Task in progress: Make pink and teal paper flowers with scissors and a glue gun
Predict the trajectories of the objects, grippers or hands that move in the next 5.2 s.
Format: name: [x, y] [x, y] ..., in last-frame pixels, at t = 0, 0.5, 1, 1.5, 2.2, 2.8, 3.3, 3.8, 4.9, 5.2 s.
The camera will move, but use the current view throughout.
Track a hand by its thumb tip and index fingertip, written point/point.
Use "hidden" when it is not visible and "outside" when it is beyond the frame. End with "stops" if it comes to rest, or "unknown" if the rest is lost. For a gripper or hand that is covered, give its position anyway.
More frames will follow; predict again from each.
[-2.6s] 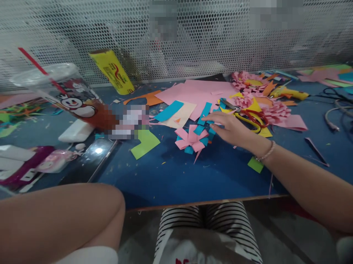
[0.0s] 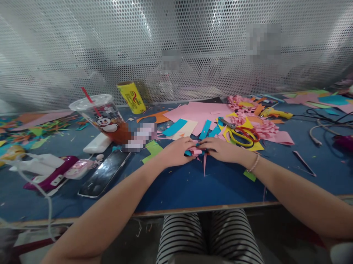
pink and teal paper flower: [196, 151] [198, 146] [194, 142] [193, 141] [192, 140] [194, 150] [195, 150] [196, 151] [199, 151] [200, 151]
folded teal paper petal: hidden hidden [205, 139] [204, 139] [205, 140] [214, 135] [210, 139] [205, 140] [207, 141] [208, 142]
left hand: [197, 157]/[199, 148] [194, 152]/[198, 146] [193, 132]/[192, 136] [197, 143]/[192, 135] [195, 140]/[191, 133] [196, 148]/[194, 141] unknown
right hand: [210, 150]/[198, 151] [209, 148]/[201, 141] [205, 143]/[204, 136] [207, 140]/[207, 134] [206, 142]/[207, 137] [216, 136]/[216, 133] [210, 142]/[207, 138] [208, 137]/[209, 136] stops

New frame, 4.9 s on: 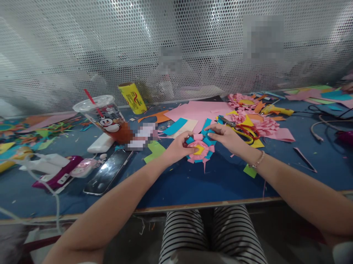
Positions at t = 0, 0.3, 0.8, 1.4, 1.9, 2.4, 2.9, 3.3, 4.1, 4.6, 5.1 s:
pink and teal paper flower: [199, 149] [199, 148] [198, 148] [198, 148] [199, 148] [198, 148] [198, 146] [198, 144] [197, 138] stops
folded teal paper petal: [207, 139] [207, 140] [206, 139] [206, 139] [207, 141] [207, 140] [205, 140] [208, 137] [205, 130] [207, 133] [208, 136]
left hand: [200, 150]/[198, 139] [200, 148]/[198, 138] [199, 146]/[197, 137] [198, 146]/[197, 135] [198, 148]/[198, 136] [199, 147]/[198, 136] [196, 144]/[192, 132] [197, 143]/[190, 128] [195, 142]/[189, 129] [194, 138]/[189, 135] [194, 140]/[187, 136]

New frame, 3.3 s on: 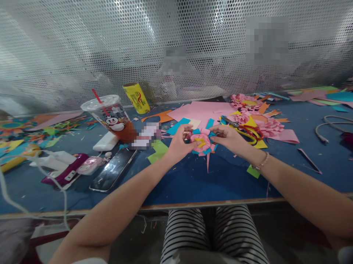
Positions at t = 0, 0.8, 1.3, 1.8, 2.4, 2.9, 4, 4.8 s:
pink and teal paper flower: [201, 143] [200, 137] [200, 136] [199, 136] [201, 138] [199, 138] [197, 134] [197, 133]
folded teal paper petal: [211, 136] [209, 130] [210, 132] [211, 136] [213, 138] [212, 137] [212, 130] [212, 129]
left hand: [201, 142]/[193, 128] [198, 142]/[192, 128] [197, 138]/[193, 134] [198, 139]/[191, 135] [198, 140]/[193, 136] [196, 140]/[192, 135] [196, 136]/[189, 132] [195, 135]/[189, 133]
right hand: [209, 139]/[208, 133] [211, 137]/[210, 131] [211, 138]/[212, 134] [213, 132]/[211, 130] [213, 133]/[213, 130] [214, 135]/[213, 129] [217, 130]/[218, 125] [218, 132]/[218, 127]

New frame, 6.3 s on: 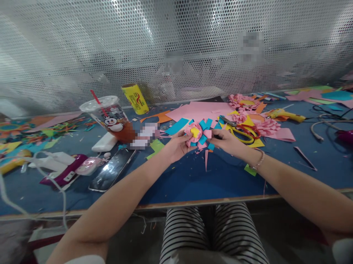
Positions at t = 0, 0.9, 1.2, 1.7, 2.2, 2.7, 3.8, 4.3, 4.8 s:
pink and teal paper flower: [197, 134] [200, 143] [204, 136] [197, 135] [197, 135] [193, 133] stops
right hand: [206, 141]/[209, 142] [205, 143]/[206, 146] [210, 136]/[210, 137] [211, 137]/[216, 139] [212, 138]/[213, 139] [208, 137]/[211, 138] stops

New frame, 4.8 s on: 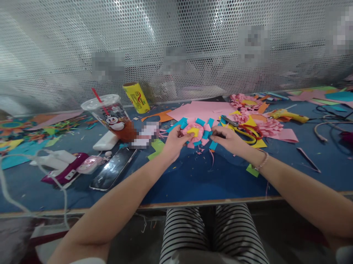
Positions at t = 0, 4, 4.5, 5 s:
pink and teal paper flower: [195, 133] [199, 139] stops
folded teal paper petal: [207, 135] [209, 131] [210, 132] [214, 132]
left hand: [196, 135]/[190, 130] [198, 141]/[191, 131] stops
right hand: [212, 137]/[212, 137] [213, 133]/[211, 129] [213, 133]/[210, 130] [217, 131]/[215, 128]

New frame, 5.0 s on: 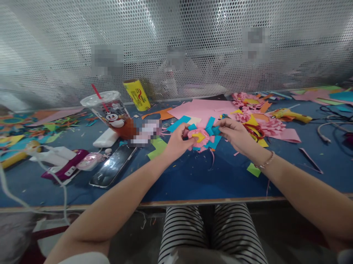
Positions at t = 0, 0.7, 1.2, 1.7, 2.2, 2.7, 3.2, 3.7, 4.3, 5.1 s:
pink and teal paper flower: [200, 138] [199, 141] [201, 141] [203, 142] [206, 134] [204, 130] [204, 131] [203, 131] [200, 141] [199, 150]
left hand: [198, 140]/[192, 131] [195, 143]/[195, 128] [197, 142]/[198, 128] [199, 143]/[198, 129] [203, 143]/[196, 126] [197, 136]/[192, 126] [199, 138]/[196, 127] [198, 135]/[192, 129] [196, 140]/[189, 137] [187, 135]/[189, 132]
right hand: [218, 129]/[216, 127] [220, 134]/[212, 132] [207, 140]/[208, 141] [207, 140]/[209, 142] [211, 131]/[214, 135] [209, 136]/[211, 136] [208, 137]/[211, 138] [207, 144]/[207, 140] [222, 130]/[218, 124] [224, 132]/[218, 129]

